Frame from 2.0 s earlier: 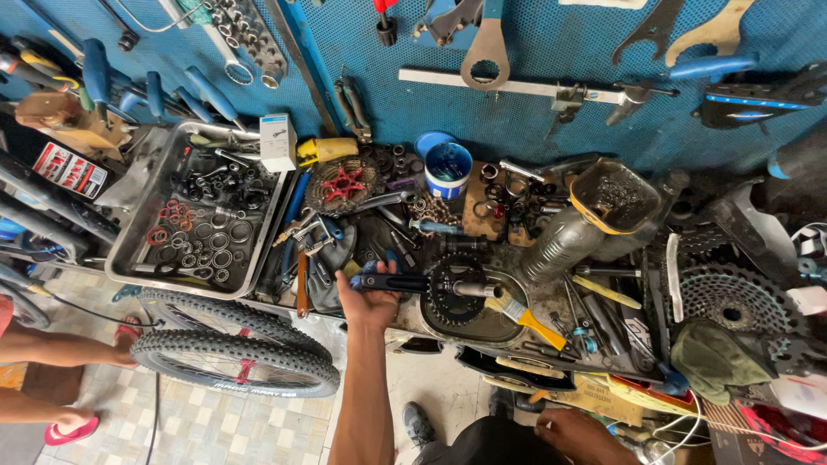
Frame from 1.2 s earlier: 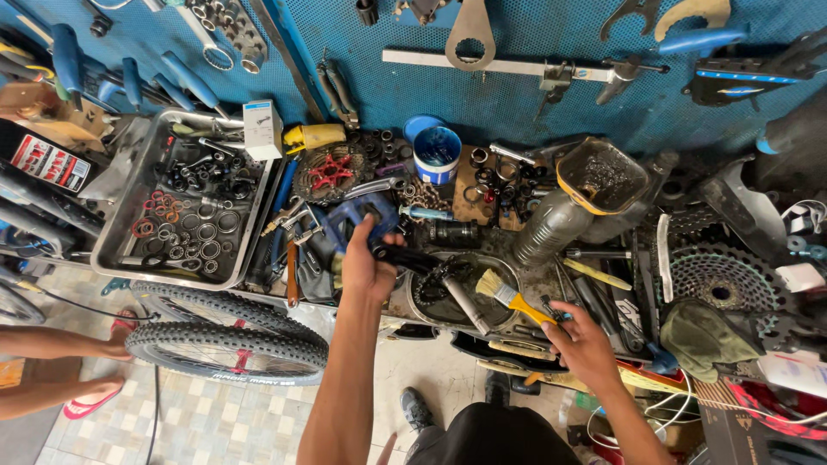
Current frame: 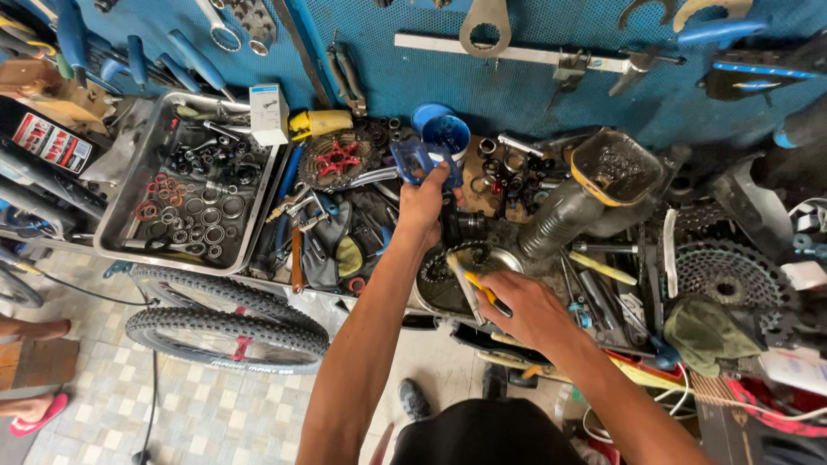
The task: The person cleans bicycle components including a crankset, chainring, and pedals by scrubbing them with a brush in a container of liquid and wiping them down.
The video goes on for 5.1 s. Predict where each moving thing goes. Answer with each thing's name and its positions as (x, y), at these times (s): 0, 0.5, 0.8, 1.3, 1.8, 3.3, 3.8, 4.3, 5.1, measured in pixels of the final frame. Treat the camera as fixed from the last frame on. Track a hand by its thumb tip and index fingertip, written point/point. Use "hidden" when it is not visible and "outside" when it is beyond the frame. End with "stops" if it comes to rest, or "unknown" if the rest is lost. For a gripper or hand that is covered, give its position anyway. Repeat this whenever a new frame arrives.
yellow-handled paintbrush: (477, 283) (475, 283) (521, 292) (493, 282) (485, 282) (507, 299) (514, 290) (519, 295) (478, 282)
left hand: (444, 165)/(451, 171) (454, 166)/(460, 170) (438, 169)/(444, 173) (443, 168)/(449, 173) (444, 172)/(447, 177) (429, 164)/(432, 168) (432, 166)/(437, 170) (435, 162)/(439, 167) (434, 158)/(443, 166)
right hand: (480, 303)/(481, 284) (480, 301)/(478, 285) (521, 303)/(521, 291) (503, 305)/(505, 289) (494, 312)/(496, 293) (509, 320)/(516, 304) (521, 311)/(526, 296) (523, 308)/(527, 297) (491, 317)/(486, 291)

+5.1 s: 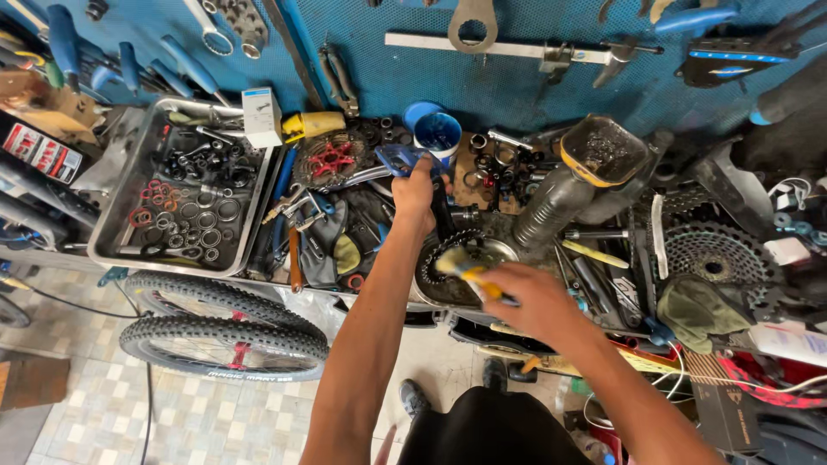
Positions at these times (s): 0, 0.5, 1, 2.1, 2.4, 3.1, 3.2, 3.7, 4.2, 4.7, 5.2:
black crankset with chainring and blue pedal: (442, 220) (433, 223) (415, 223) (419, 222) (427, 218) (458, 208) (457, 202) (459, 206) stops
yellow-handled paintbrush: (474, 275) (519, 267) (479, 296) (472, 300) (519, 288) (526, 280) (523, 282) (509, 288) (508, 290) (497, 277) (499, 279)
left hand: (427, 155)/(435, 162) (405, 161)/(416, 169) (369, 173)/(383, 177) (379, 171)/(390, 175) (416, 160)/(399, 152) (525, 179)/(479, 154) (526, 169)/(474, 138) (517, 156)/(477, 144) (516, 154)/(475, 147) (517, 158)/(475, 146) (521, 160)/(477, 146)
right hand: (489, 306)/(483, 281) (523, 279)/(523, 263) (486, 316)/(487, 295) (483, 316)/(478, 300) (532, 294)/(524, 286) (526, 286)/(534, 279) (522, 291)/(526, 281) (506, 295)/(513, 289) (508, 302)/(510, 291) (499, 288)/(503, 276) (504, 292)/(504, 277)

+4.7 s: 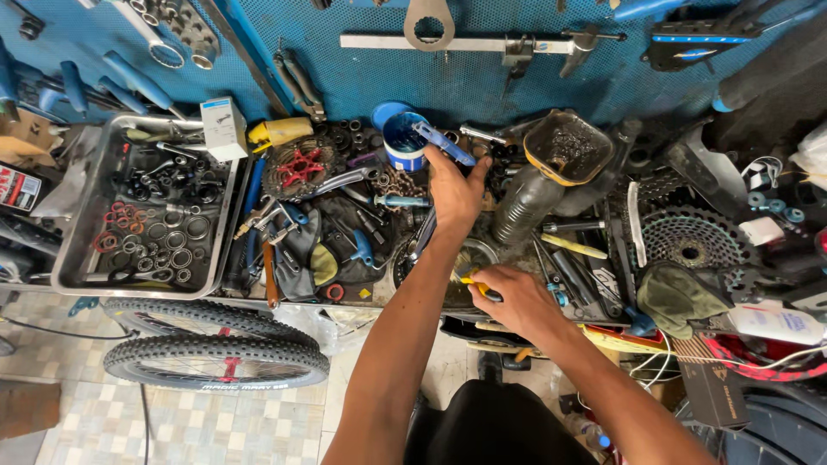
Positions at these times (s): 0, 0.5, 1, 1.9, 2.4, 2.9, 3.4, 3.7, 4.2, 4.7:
yellow-handled paintbrush: (472, 283) (474, 285) (480, 285) (482, 291) (477, 297) (472, 296) (483, 292) (486, 297) (480, 300) (473, 296)
right hand: (474, 294)/(478, 281) (479, 297)/(479, 282) (484, 299)/(485, 285) (486, 301)/(488, 289) (480, 309)/(484, 295) (475, 310)/(479, 297) (487, 305)/(491, 292) (488, 307)/(492, 295) (479, 312)/(488, 303) (475, 309)/(481, 295)

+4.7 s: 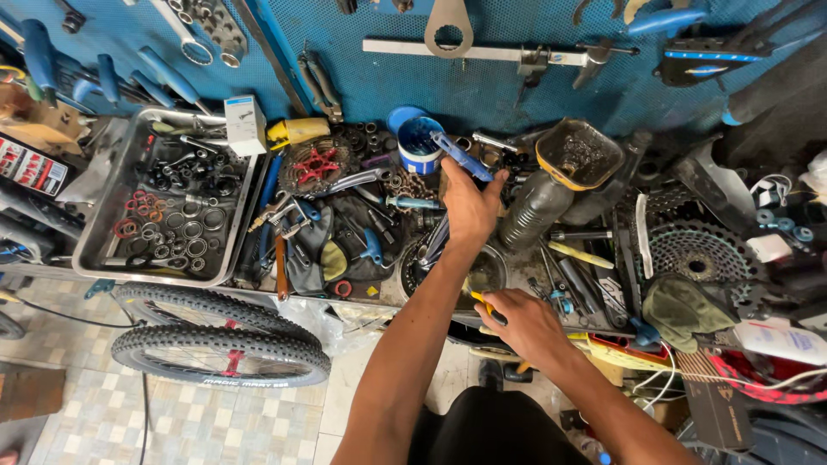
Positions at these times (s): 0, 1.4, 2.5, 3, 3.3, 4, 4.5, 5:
black crankset with chainring and blue pedal: (443, 222) (401, 239) (398, 261) (390, 270) stops
yellow-handled paintbrush: (479, 298) (509, 283) (476, 282) (488, 280) (483, 283) (489, 287) (490, 275) (487, 270)
left hand: (503, 172)/(463, 162) (376, 223)/(368, 220) (367, 282)/(361, 275) (362, 297)/(352, 287) (359, 297)/(350, 289) (362, 296)/(352, 291) (364, 296)/(357, 291) (366, 300)/(358, 296)
right hand: (481, 312)/(487, 297) (510, 290)/(517, 282) (493, 284)/(485, 289) (505, 278)/(499, 280) (495, 278)/(492, 281) (505, 280)/(496, 282) (503, 275)/(495, 270) (503, 269)/(494, 266)

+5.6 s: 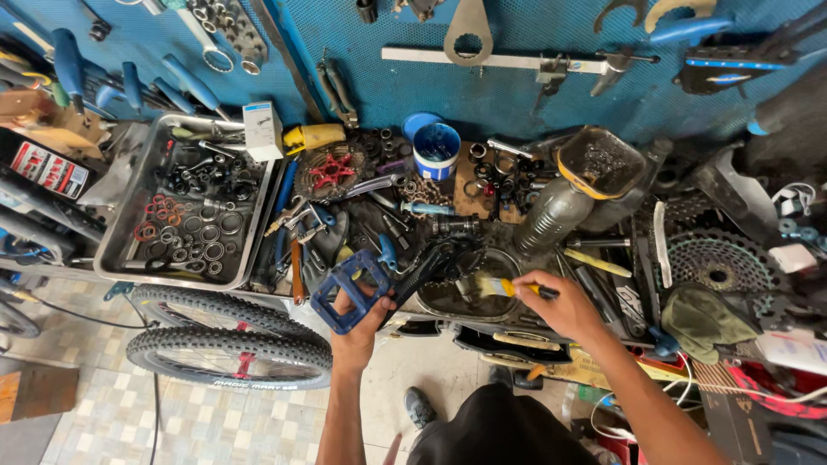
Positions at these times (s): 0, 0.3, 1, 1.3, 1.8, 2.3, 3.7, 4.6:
black crankset with chainring and blue pedal: (413, 276) (418, 273) (423, 268) (426, 270) (432, 268) (427, 259) (163, 253) outside
yellow-handled paintbrush: (508, 288) (481, 299) (482, 295) (487, 311) (490, 297) (515, 303) stops
left hand: (385, 298)/(378, 294) (392, 293)/(384, 288) (403, 290)/(393, 287) (411, 291)/(401, 287) (428, 293)/(416, 290) (445, 287)/(433, 277) (7, 389)/(15, 365) outside
right hand: (517, 294)/(512, 285) (501, 329)/(482, 313) (495, 326)/(484, 306) (498, 338)/(487, 314) (501, 321)/(493, 299) (525, 325)/(514, 302) (530, 320)/(523, 298) (526, 320)/(520, 298)

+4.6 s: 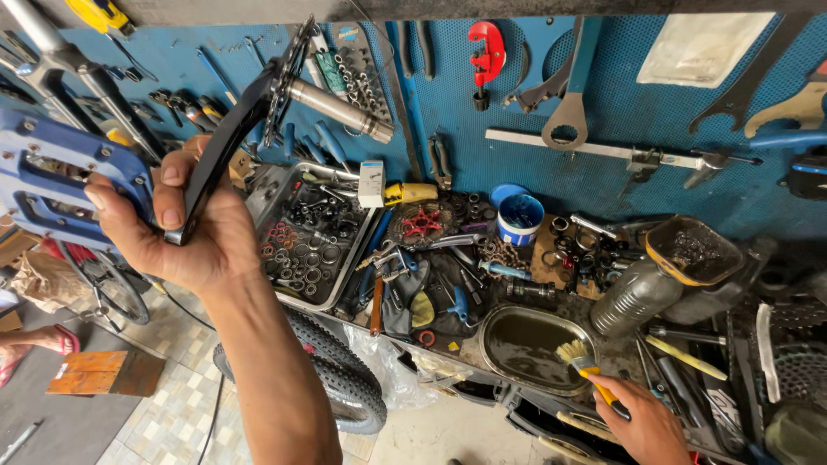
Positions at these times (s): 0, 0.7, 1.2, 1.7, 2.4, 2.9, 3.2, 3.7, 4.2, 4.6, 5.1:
black crankset with chainring and blue pedal: (233, 136) (300, 180) (337, 174) (373, 163) (382, 154) stops
left hand: (84, 200)/(109, 188) (203, 256)/(207, 237) (285, 246)/(298, 233) (362, 207)/(369, 209) (439, 266)/(437, 254) (412, 252)/(406, 247) (420, 255)/(403, 237) (421, 221)/(411, 224) (416, 237)/(413, 231) (415, 198)/(420, 199) (445, 232)/(446, 226)

